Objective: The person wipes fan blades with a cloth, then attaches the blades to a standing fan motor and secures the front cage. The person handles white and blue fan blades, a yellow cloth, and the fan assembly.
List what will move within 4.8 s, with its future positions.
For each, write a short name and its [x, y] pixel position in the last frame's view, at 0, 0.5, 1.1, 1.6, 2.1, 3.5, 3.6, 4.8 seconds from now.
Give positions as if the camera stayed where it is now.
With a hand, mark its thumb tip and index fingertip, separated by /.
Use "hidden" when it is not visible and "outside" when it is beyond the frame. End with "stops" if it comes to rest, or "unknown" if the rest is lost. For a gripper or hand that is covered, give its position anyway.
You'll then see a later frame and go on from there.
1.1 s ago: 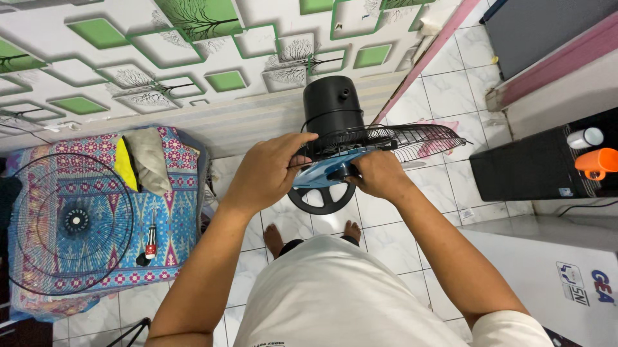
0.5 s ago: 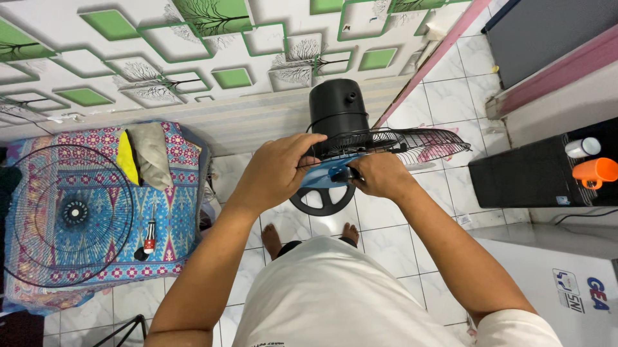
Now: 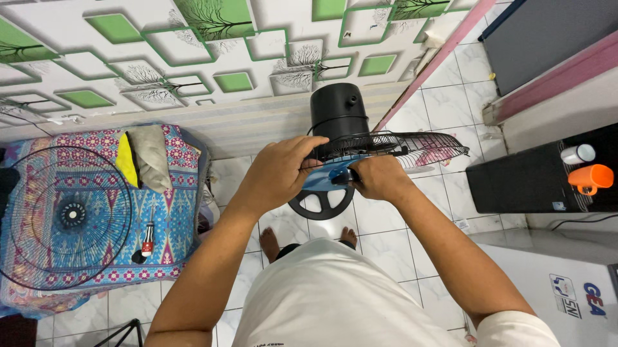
left hand: [315, 164]/[325, 138] [336, 169]/[329, 140] [346, 191]/[344, 172] [340, 183]/[334, 164] [339, 185]/[335, 166] stops
right hand: [353, 183]/[355, 173] [347, 173]/[346, 161] [356, 201]/[368, 188] [343, 184]/[350, 170] [352, 185]/[348, 169] [347, 167]/[345, 173] [347, 169]/[346, 173] [340, 188]/[343, 169]

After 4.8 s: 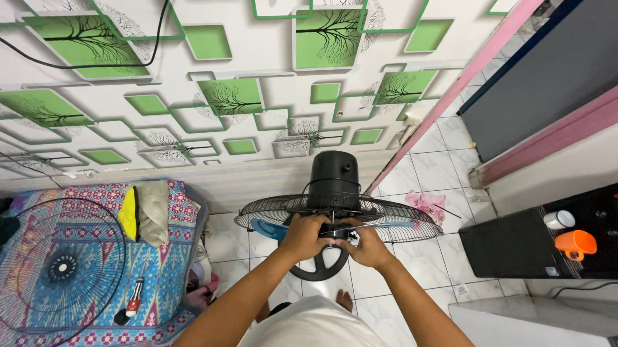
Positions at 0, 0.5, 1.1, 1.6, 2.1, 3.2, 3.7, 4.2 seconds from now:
left hand: [335, 243]/[328, 224] [329, 221]/[336, 229] [342, 220]/[346, 228] [347, 211]/[353, 219] [343, 213]/[350, 221] [334, 242]/[333, 227] [327, 244]/[320, 221] [338, 227]/[324, 191]
right hand: [337, 242]/[339, 225] [346, 242]/[353, 231] [347, 240]/[355, 230] [354, 240]/[356, 234] [357, 245]/[355, 234] [342, 242]/[341, 233] [342, 245]/[340, 227] [344, 242]/[344, 226]

